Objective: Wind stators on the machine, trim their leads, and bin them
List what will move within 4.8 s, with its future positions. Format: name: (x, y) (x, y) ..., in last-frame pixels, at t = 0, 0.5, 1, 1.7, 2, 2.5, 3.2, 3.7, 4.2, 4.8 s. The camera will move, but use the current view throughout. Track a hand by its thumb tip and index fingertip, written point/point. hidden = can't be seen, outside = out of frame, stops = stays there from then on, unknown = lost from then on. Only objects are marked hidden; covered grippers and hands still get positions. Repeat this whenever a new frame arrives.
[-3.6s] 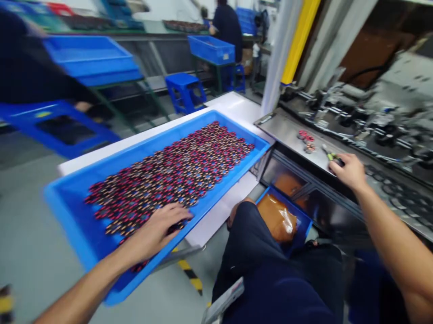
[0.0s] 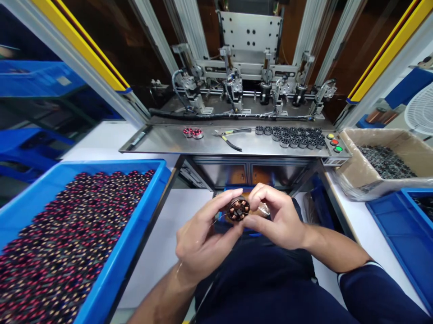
copper-wound stator: (237, 210) (235, 212) (234, 213) (227, 211) (230, 215) (231, 218) (232, 222) (237, 222) (237, 217) (240, 207)
left hand: (243, 219)/(230, 196) (243, 217)/(235, 196) (239, 218)/(235, 200) (238, 217)/(229, 198) (242, 221)/(234, 202) (241, 225)/(232, 204) (241, 229)/(233, 206) (242, 240)/(246, 208) (249, 226)/(229, 208) (228, 222)/(236, 198)
right hand: (244, 221)/(255, 216) (245, 214)/(253, 212) (247, 215)/(252, 201) (244, 216)/(250, 221) (245, 216)/(250, 222) (247, 221)/(243, 217) (245, 240)/(239, 215) (247, 243)/(245, 248) (254, 224)/(247, 224) (257, 210)/(252, 215)

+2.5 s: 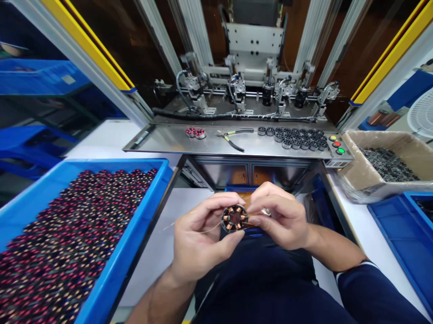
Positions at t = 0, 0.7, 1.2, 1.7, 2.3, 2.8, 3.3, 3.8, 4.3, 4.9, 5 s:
copper-wound stator: (235, 219) (234, 223) (241, 224) (240, 219) (244, 209) (245, 222) (246, 211) (246, 213) (246, 216) (254, 215) (251, 215)
left hand: (244, 226)/(237, 205) (245, 230)/(237, 207) (248, 241)/(251, 209) (252, 228)/(234, 210) (233, 222)/(240, 199) (225, 230)/(243, 207) (246, 228)/(243, 205) (249, 226)/(234, 206) (230, 232)/(233, 202) (251, 223)/(257, 208) (251, 225)/(256, 209)
right hand: (251, 222)/(248, 218) (249, 241)/(244, 216) (251, 244)/(250, 249) (259, 225)/(252, 226) (262, 211)/(257, 216) (259, 221)/(258, 223) (263, 215)/(260, 221) (255, 203)/(258, 215) (258, 209)/(260, 215) (265, 230)/(263, 213) (264, 225)/(263, 219)

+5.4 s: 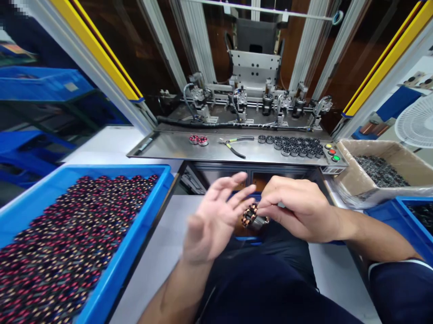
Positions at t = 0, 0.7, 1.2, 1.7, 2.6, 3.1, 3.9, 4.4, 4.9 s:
copper-wound stator: (253, 218) (254, 220) (253, 215) (257, 202) (246, 195) (256, 202) (252, 205) (252, 210) (225, 233)
left hand: (205, 212)/(238, 192) (234, 192)/(262, 215) (225, 214)/(239, 185) (259, 217)/(257, 192) (245, 209)/(236, 194) (252, 223)/(237, 182) (257, 218)/(252, 194) (252, 224)/(260, 198) (225, 243)/(230, 228)
right hand: (261, 213)/(261, 221) (261, 208)/(264, 217) (263, 203)/(269, 214) (270, 196)/(276, 207) (249, 211)/(253, 223) (256, 219)/(251, 201) (266, 211)/(265, 213) (274, 219)/(280, 210) (253, 191)/(257, 194)

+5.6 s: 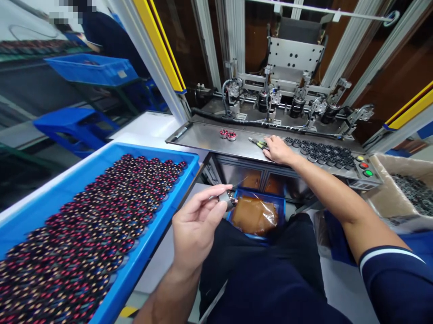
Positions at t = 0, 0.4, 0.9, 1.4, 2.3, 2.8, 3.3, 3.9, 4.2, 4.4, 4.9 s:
copper-wound stator: (227, 200) (236, 205) (261, 201) (261, 205) (261, 211) (261, 213) stops
green-handled wire cutters: (262, 145) (289, 163) (295, 235) (290, 233) (289, 236) (289, 230) (289, 232) (299, 228) (305, 240) (302, 241) (299, 239)
left hand: (222, 203)/(221, 191) (232, 204)/(231, 196) (266, 208)/(261, 189) (265, 212)/(260, 194) (258, 216)/(261, 208) (259, 217)/(263, 210) (257, 221)/(264, 212) (260, 221)/(263, 204) (257, 219)/(268, 212) (255, 220)/(269, 212) (254, 224)/(260, 213)
right hand: (263, 150)/(264, 142) (290, 168)/(279, 160) (284, 256)/(279, 218) (282, 252)/(276, 219) (285, 255)/(273, 222) (287, 246)/(276, 217) (287, 248)/(274, 217) (298, 246)/(284, 215) (308, 265)/(287, 227) (307, 271)/(286, 230) (305, 270)/(281, 228)

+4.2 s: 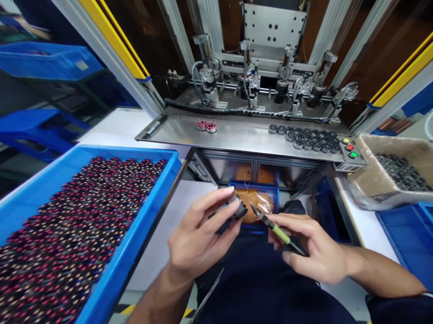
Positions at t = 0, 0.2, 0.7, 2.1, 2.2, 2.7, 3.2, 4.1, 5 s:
copper-wound stator: (238, 208) (238, 206) (237, 207) (208, 211) (209, 211) (229, 233) (14, 298) hidden hidden
red-wound stator: (202, 125) (202, 125) (202, 125) (202, 125) (202, 125) (202, 125) (202, 125) (202, 125) (182, 144)
green-handled wire cutters: (277, 231) (275, 232) (272, 231) (280, 214) (280, 214) (248, 137) (247, 129) (241, 133) (239, 129)
left hand: (233, 213)/(239, 205) (231, 214)/(239, 206) (231, 218)/(226, 208) (202, 220)/(205, 182) (202, 222)/(206, 183) (227, 252)/(216, 204) (47, 289)/(53, 268) (167, 126)/(165, 117) (193, 150)/(163, 124)
right hand: (287, 253)/(261, 219) (286, 259)/(260, 222) (283, 258)/(256, 221) (284, 237)/(273, 207) (284, 237)/(273, 207) (252, 151)/(247, 135) (246, 135)/(248, 126) (240, 137)/(243, 131) (234, 136)/(237, 127)

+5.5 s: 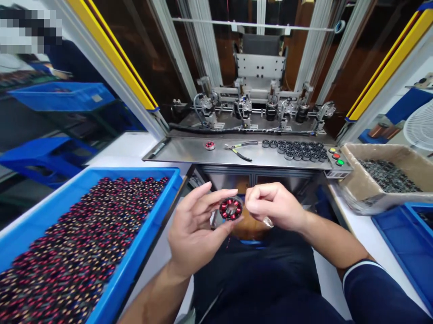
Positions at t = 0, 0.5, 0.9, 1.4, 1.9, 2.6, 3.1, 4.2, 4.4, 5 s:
red-wound stator: (231, 209) (239, 207) (234, 203) (239, 216) (239, 204) (242, 212) (241, 216) (240, 216) (236, 210) (240, 215)
left hand: (237, 219)/(208, 186) (246, 210)/(221, 182) (240, 215)/(220, 177) (247, 228)/(226, 188) (249, 215)/(241, 190) (251, 219)/(244, 199) (249, 219)/(245, 204) (249, 221)/(243, 203) (246, 215)/(239, 200) (248, 221)/(244, 203)
right hand: (249, 208)/(259, 215) (238, 237)/(240, 230) (255, 238)/(252, 229) (249, 227)/(261, 230) (246, 222)/(254, 229) (254, 214)/(259, 215) (254, 213)/(258, 207) (254, 197)/(258, 207) (259, 206)/(260, 199) (254, 206)/(257, 215)

